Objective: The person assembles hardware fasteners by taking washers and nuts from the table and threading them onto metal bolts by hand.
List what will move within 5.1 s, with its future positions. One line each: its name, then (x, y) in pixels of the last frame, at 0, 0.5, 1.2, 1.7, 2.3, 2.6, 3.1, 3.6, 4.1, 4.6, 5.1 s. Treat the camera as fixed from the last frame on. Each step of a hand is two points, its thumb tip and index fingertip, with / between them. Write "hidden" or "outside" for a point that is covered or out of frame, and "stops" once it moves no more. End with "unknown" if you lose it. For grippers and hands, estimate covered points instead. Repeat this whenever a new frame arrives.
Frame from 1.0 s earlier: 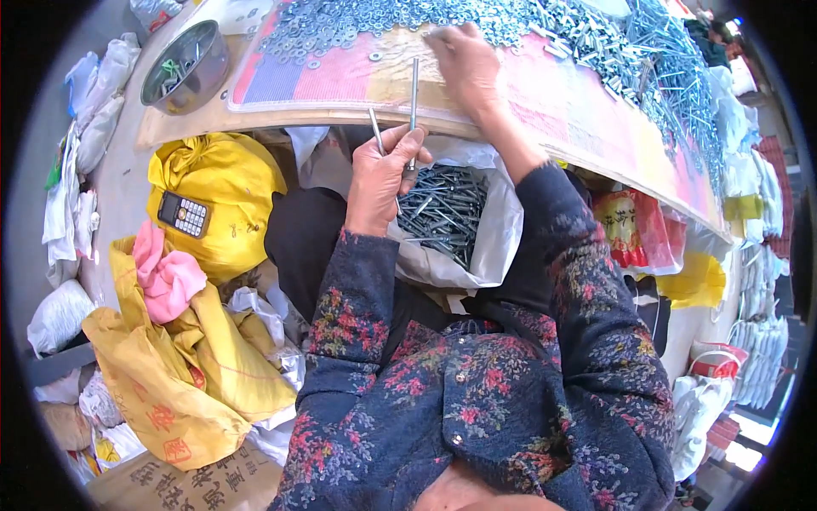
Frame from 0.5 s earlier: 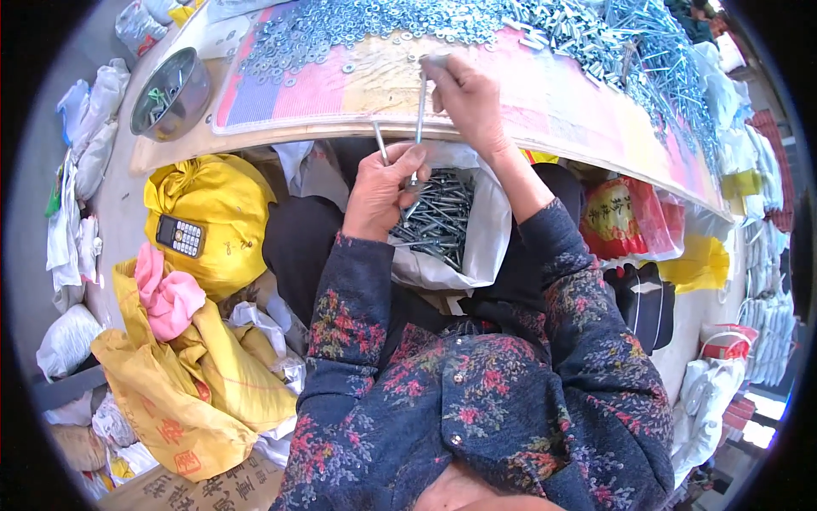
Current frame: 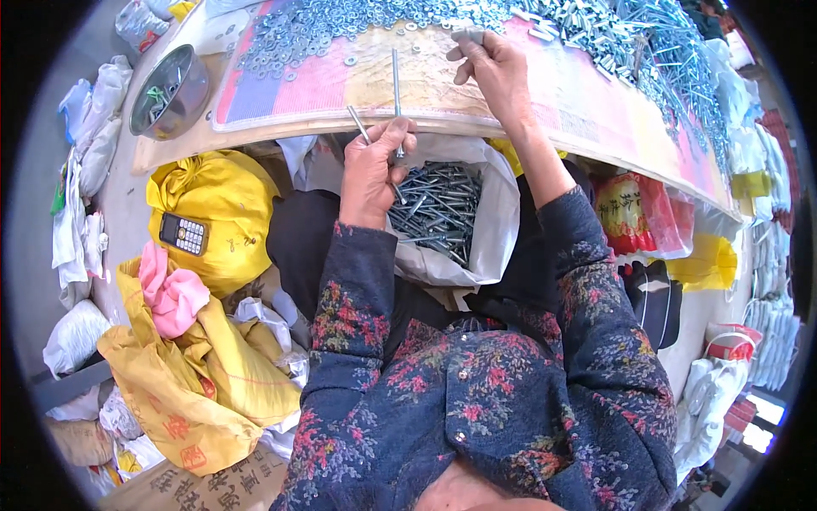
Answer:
long steel bolt: (397, 102) (348, 106) (408, 119) (401, 120) (399, 111) (421, 113) (414, 110) (430, 123) (437, 115) (432, 125) (423, 116)
long steel bolt: (370, 144) (332, 153) (371, 159) (371, 152) (372, 150) (387, 153) (371, 151) (394, 159) (397, 150) (396, 158) (387, 157)
left hand: (404, 121)/(412, 126) (355, 119)/(363, 122) (410, 147)/(416, 155) (404, 134)/(412, 141) (410, 133)/(413, 137) (426, 145)/(428, 157) (412, 141)/(408, 145) (431, 152)/(429, 155) (434, 141)/(433, 148) (431, 151)/(431, 157) (427, 145)/(426, 148)
right hand: (463, 41)/(454, 39) (363, 46)/(367, 38) (418, 58)/(416, 79) (424, 50)/(430, 42) (415, 47)/(419, 42) (427, 56)/(427, 73) (424, 139)/(415, 137) (483, 42)/(496, 41) (489, 35)/(493, 31) (484, 39)/(492, 33) (494, 43)/(508, 45)

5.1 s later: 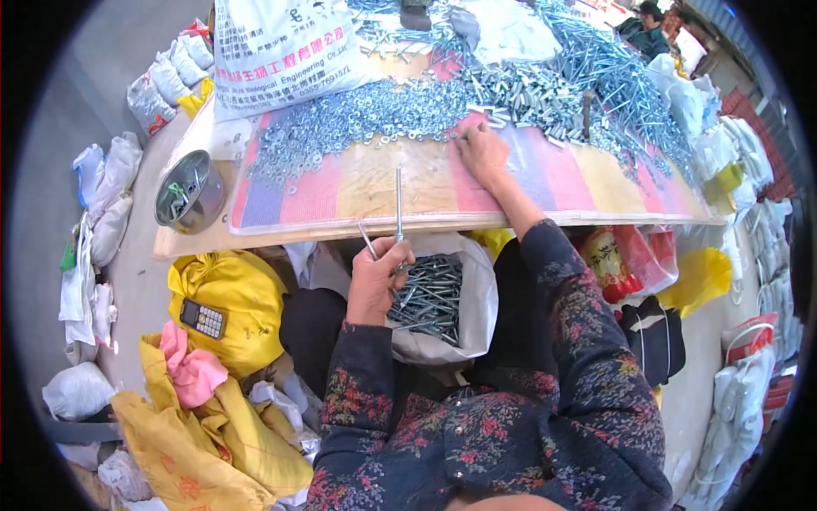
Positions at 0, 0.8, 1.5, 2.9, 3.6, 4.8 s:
long steel bolt: (400, 217) (413, 223) (412, 222) (346, 207) (413, 285) hidden
long steel bolt: (374, 255) (382, 253) (381, 250) (328, 246) hidden (422, 219)
left hand: (405, 242)/(405, 245) (410, 252)/(412, 251) (413, 246)/(412, 246) (361, 242)/(357, 240) (388, 262)/(377, 240) (427, 243)/(439, 244)
right hand: (455, 137)/(468, 135) (419, 167)/(424, 178) (415, 167)/(420, 177) (358, 287)/(359, 264) (418, 267)/(428, 255) (476, 145)/(465, 146)

